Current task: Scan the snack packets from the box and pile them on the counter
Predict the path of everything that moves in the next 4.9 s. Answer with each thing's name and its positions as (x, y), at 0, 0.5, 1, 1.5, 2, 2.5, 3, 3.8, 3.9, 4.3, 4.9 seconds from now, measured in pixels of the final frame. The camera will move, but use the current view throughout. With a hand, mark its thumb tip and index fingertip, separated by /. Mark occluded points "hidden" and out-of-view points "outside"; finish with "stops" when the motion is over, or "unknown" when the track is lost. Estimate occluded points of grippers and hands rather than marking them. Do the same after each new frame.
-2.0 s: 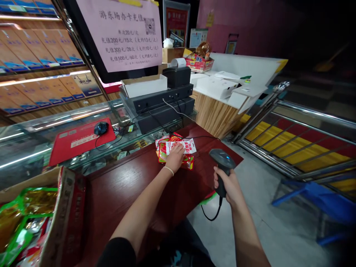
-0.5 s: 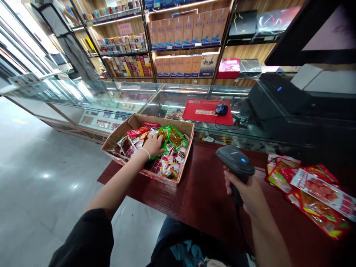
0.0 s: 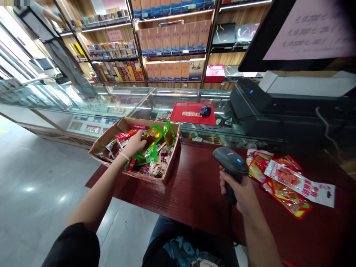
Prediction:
black handheld barcode scanner: (231, 166) (260, 174) (267, 184) (249, 189) (257, 191) outside outside (344, 220) (319, 203) (243, 164) (234, 164)
green snack packet: (152, 137) (211, 153) (206, 173) (209, 172) (214, 168) (260, 171) (277, 178) (273, 181) stops
green snack packet: (169, 135) (169, 135) (169, 135) (169, 135) (169, 135) (169, 135) (169, 135) (169, 135) (169, 135) (169, 135) (161, 137)
left hand: (143, 141)/(146, 135) (207, 155)/(205, 144) (208, 171)/(205, 167) (208, 174)/(212, 164) (212, 169)/(215, 160) (257, 167)/(258, 162) (271, 174)/(266, 168) (251, 161)/(250, 155) (239, 156)/(238, 150) (162, 128)/(159, 125) (160, 135)/(155, 136)
right hand: (220, 171)/(221, 171) (249, 177)/(248, 179) (255, 186)/(254, 189) (245, 198)/(244, 185) (251, 199)/(253, 192) (351, 228)/outside outside (321, 217)/(319, 227) (297, 204)/(296, 212) (230, 168)/(230, 167) (222, 168)/(222, 167)

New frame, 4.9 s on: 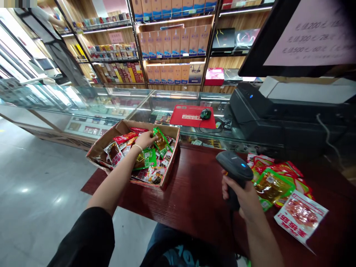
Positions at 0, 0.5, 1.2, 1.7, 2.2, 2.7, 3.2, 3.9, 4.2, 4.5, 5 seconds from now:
black handheld barcode scanner: (235, 172) (253, 181) (259, 196) (238, 194) (228, 192) (229, 190) (260, 197) outside outside outside (266, 193)
green snack packet: (161, 141) (186, 148) (212, 177) (209, 175) (207, 169) (207, 169) (211, 170) (281, 192) (288, 193) (288, 194) (294, 197)
left hand: (159, 139)/(154, 140) (175, 137)/(176, 133) (201, 167)/(204, 169) (200, 164)/(203, 166) (197, 165)/(203, 166) (198, 164)/(204, 166) (206, 162)/(207, 161) (296, 193)/(299, 183) (300, 191)/(300, 184) (294, 188)/(298, 181) (158, 158)/(159, 150)
right hand: (223, 176)/(223, 174) (240, 185)/(238, 183) (246, 199)/(245, 200) (231, 202)/(235, 201) (223, 201)/(226, 196) (223, 198)/(226, 198) (250, 202)/(253, 202) outside outside outside (251, 196)/(254, 203)

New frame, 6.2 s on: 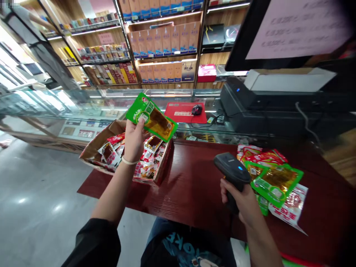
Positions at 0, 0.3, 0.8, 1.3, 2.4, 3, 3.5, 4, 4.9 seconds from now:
black handheld barcode scanner: (233, 174) (252, 180) (230, 179) (229, 178) outside outside (273, 180) (214, 162) (235, 170)
green snack packet: (152, 118) (194, 139) (195, 154) (193, 155) (314, 203) (310, 204) stops
white packet with dark snack: (154, 143) (154, 143) (154, 143) (154, 143) (154, 143) (154, 143) (154, 143) (155, 140) (176, 124)
left hand: (144, 118)/(142, 114) (181, 137)/(182, 134) (190, 157)/(189, 155) (188, 156)/(188, 154) (322, 194)/(311, 190) (342, 189)/(335, 178) (178, 151)/(177, 145) (152, 141)/(151, 137) (178, 137)/(175, 129)
right hand: (220, 180)/(224, 186) (239, 183)/(242, 192) (226, 186)/(231, 180) (222, 184)/(227, 185) outside outside (257, 182)/(259, 188) (204, 168)/(211, 173) (224, 174)/(228, 182)

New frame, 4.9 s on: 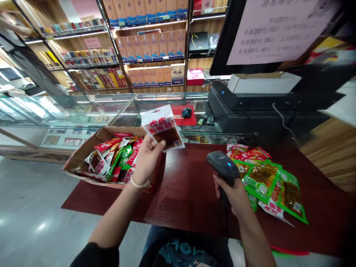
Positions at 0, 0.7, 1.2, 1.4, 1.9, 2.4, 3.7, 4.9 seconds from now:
black handheld barcode scanner: (223, 170) (219, 183) (220, 185) (226, 185) (296, 213) outside (203, 153) (220, 163)
white packet with dark snack: (163, 129) (187, 160) (186, 158) (187, 158) (262, 176) (308, 190) (306, 195) (306, 195)
red snack packet: (135, 154) (135, 154) (135, 154) (135, 154) (135, 154) (135, 154) (135, 154) (147, 131)
left hand: (165, 141)/(163, 133) (188, 162)/(185, 160) (187, 161)/(184, 159) (189, 162)/(186, 159) (258, 173)/(255, 165) (299, 188)/(304, 186) (135, 147)/(136, 142) (152, 144)/(148, 135)
right hand: (213, 175)/(217, 182) (214, 191)/(218, 184) (215, 193)/(218, 187) (222, 192)/(224, 185) unknown

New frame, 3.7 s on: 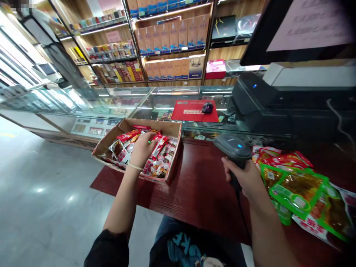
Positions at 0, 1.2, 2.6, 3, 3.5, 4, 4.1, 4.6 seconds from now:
black handheld barcode scanner: (234, 154) (252, 166) (238, 187) (277, 194) (345, 223) (329, 216) (312, 208) (245, 174)
red snack packet: (159, 146) (173, 125) (204, 150) (219, 154) (256, 170) stops
left hand: (157, 141)/(157, 135) (178, 138)/(173, 129) (208, 158)/(207, 155) (221, 162)/(220, 160) (256, 177)/(251, 170) (250, 171)/(251, 168) (246, 169)/(249, 163) (141, 138)/(141, 136)
right hand: (221, 158)/(227, 165) (241, 170)/(246, 176) (234, 195)/(235, 186) (268, 198)/(271, 194) (324, 220)/(324, 225) (303, 213)/(310, 228) (290, 206)/(296, 219) (231, 179)/(236, 184)

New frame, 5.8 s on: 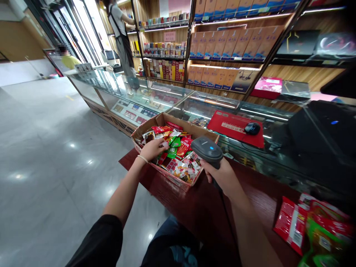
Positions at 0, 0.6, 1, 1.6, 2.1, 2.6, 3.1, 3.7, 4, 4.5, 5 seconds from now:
black handheld barcode scanner: (207, 154) (287, 201) (333, 255) (275, 232) (275, 231) outside outside (268, 203) (252, 196) (256, 199) (321, 248)
small pink and white snack packet: (165, 145) (223, 170) (248, 194) (242, 183) (244, 185) (301, 219) (303, 220) (303, 220) (303, 220) (303, 220) hidden
small orange snack packet: hidden hidden hidden hidden hidden hidden hidden hidden (186, 176) (193, 154) (261, 187)
left hand: (167, 147)/(164, 146) (221, 159)/(236, 157) (251, 190)/(246, 184) (241, 188)/(239, 180) (242, 188)/(241, 181) (310, 220)/(298, 210) (301, 213)/(305, 208) (198, 158)/(199, 156) (189, 176)/(187, 172) (190, 152)/(186, 153) (255, 187)/(249, 179)
right hand: (200, 160)/(204, 162) (268, 201)/(271, 213) (309, 249)/(309, 263) (266, 236)/(269, 230) (267, 236)/(270, 232) outside outside (252, 204)/(256, 212) (239, 197)/(242, 205) (242, 203)/(246, 211) (297, 240)/(300, 256)

